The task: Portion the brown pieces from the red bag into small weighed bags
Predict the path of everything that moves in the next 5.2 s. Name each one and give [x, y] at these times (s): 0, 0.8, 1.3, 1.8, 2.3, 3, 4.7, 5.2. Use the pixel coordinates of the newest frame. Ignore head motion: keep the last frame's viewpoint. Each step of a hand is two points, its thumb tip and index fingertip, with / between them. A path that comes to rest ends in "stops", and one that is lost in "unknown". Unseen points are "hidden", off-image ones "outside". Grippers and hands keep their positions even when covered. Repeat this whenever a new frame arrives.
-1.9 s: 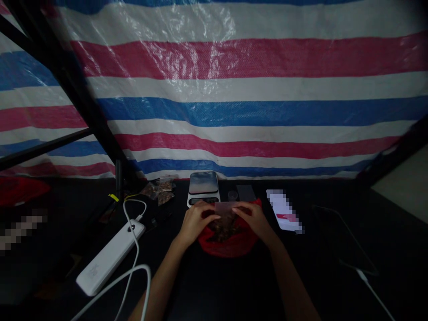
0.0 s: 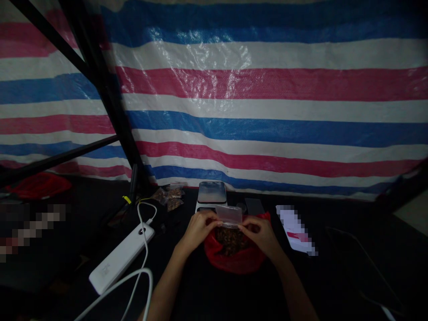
small clear zip bag: [229, 216] [233, 215] [231, 222] [231, 221] [231, 238] hidden [231, 231] [234, 238]
left hand: [222, 222]/[221, 223] [223, 223]/[223, 224] [222, 222]/[221, 224] [223, 224]/[221, 222] [224, 229]/[227, 230] [227, 230]/[229, 221] [240, 244]/[242, 228] unknown
right hand: [239, 225]/[241, 229] [235, 227]/[234, 226] [231, 228]/[230, 224] [232, 226]/[232, 224] [231, 229]/[228, 231] [229, 227]/[222, 222] [239, 224]/[230, 218] unknown

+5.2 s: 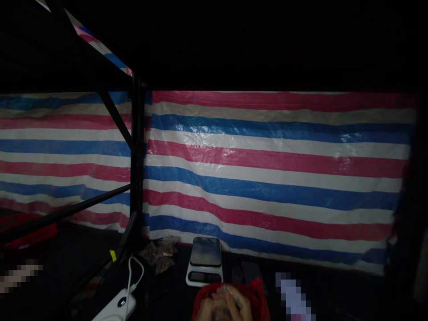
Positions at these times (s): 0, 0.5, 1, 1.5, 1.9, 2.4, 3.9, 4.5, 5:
small clear zip bag: [228, 315] outside outside outside outside outside [278, 263] [254, 272] [251, 272]

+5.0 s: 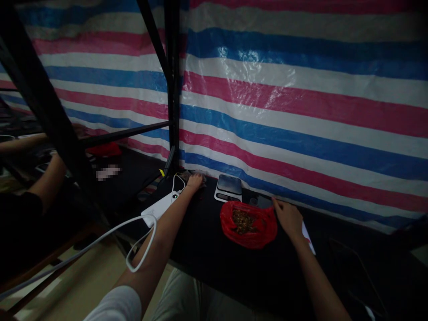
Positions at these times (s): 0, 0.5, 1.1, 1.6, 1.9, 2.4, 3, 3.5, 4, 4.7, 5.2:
small clear zip bag: hidden [200, 180] [246, 199] [245, 214] [244, 215] [245, 218] [253, 205] [245, 204] [251, 201] [248, 207] [247, 210]
left hand: [203, 181]/[202, 177] [204, 176]/[203, 175] [238, 189]/[240, 193] [247, 200]/[248, 206] [245, 200]/[245, 203] [248, 205]/[248, 209] [253, 213]/[248, 216] [244, 211]/[243, 217] [243, 201]/[243, 197] [244, 205]/[244, 200] [244, 203]/[247, 203]
right hand: [273, 199]/[273, 204] [281, 204]/[279, 209] [256, 201]/[255, 203] [252, 207]/[246, 204] [250, 208]/[246, 203] [251, 209]/[247, 206] [262, 207]/[259, 204] [255, 207]/[254, 202] [260, 205]/[258, 200] [254, 207]/[253, 200] [256, 207]/[254, 205]

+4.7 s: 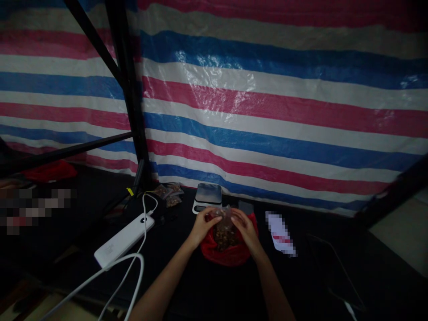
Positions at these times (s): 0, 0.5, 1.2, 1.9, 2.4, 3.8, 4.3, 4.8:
small clear zip bag: [225, 219] [224, 223] [228, 220] [225, 227] [225, 225] [228, 220] [229, 234] [224, 233]
left hand: [221, 218]/[221, 212] [220, 216]/[224, 215] [221, 219]/[222, 220] [219, 215]/[224, 215] [221, 217]/[226, 216] [221, 224]/[220, 223] [220, 227]/[222, 228] [217, 223]/[220, 226]
right hand: [232, 218]/[230, 210] [233, 218]/[232, 215] [239, 215]/[237, 212] [233, 218]/[230, 216] [234, 217]/[231, 216] [230, 223]/[229, 223] [233, 229]/[229, 232] [231, 226]/[226, 228]

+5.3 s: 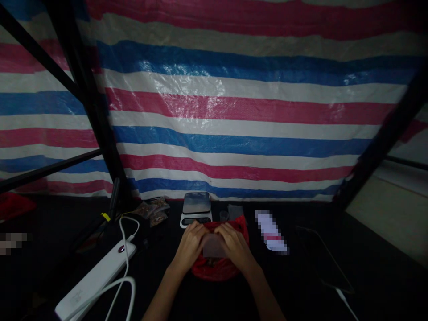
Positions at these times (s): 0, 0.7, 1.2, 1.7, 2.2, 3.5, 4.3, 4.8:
small clear zip bag: [214, 245] [216, 243] [226, 210] [237, 212] stops
small clear zip bag: [158, 218] [158, 218] [158, 218] [153, 219] [196, 211] [209, 225] [211, 227] [210, 218]
left hand: [209, 236]/[211, 238] [206, 236]/[212, 237] [196, 222]/[200, 221] [157, 222]/[158, 217] [187, 204]/[193, 205] [211, 226]/[212, 227] [214, 232]/[214, 238] [203, 216]/[208, 215]
right hand: [221, 235]/[215, 237] [222, 232]/[217, 234] [228, 220]/[226, 221] [245, 213]/[251, 223] [211, 212]/[209, 204] [213, 224]/[211, 224] [214, 224]/[213, 218] [217, 227]/[218, 217]

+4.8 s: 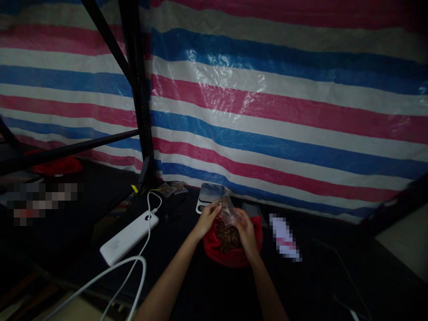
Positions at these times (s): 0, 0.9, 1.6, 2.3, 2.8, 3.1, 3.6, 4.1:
small clear zip bag: [227, 210] [231, 226] [233, 226] [232, 226] [229, 224] [235, 220] stops
left hand: [222, 206]/[226, 207] [229, 215]/[233, 215] [231, 217]/[234, 218] [231, 221]/[231, 219] [227, 218]/[227, 217] [229, 224]/[228, 219] [227, 223]/[226, 219] [225, 220]/[224, 220]
right hand: [234, 219]/[235, 210] [238, 221]/[236, 215] [243, 221]/[240, 217] [240, 221]/[239, 215] [238, 222]/[237, 218] [240, 221]/[239, 220] [238, 223]/[237, 223] [237, 224]/[236, 225]

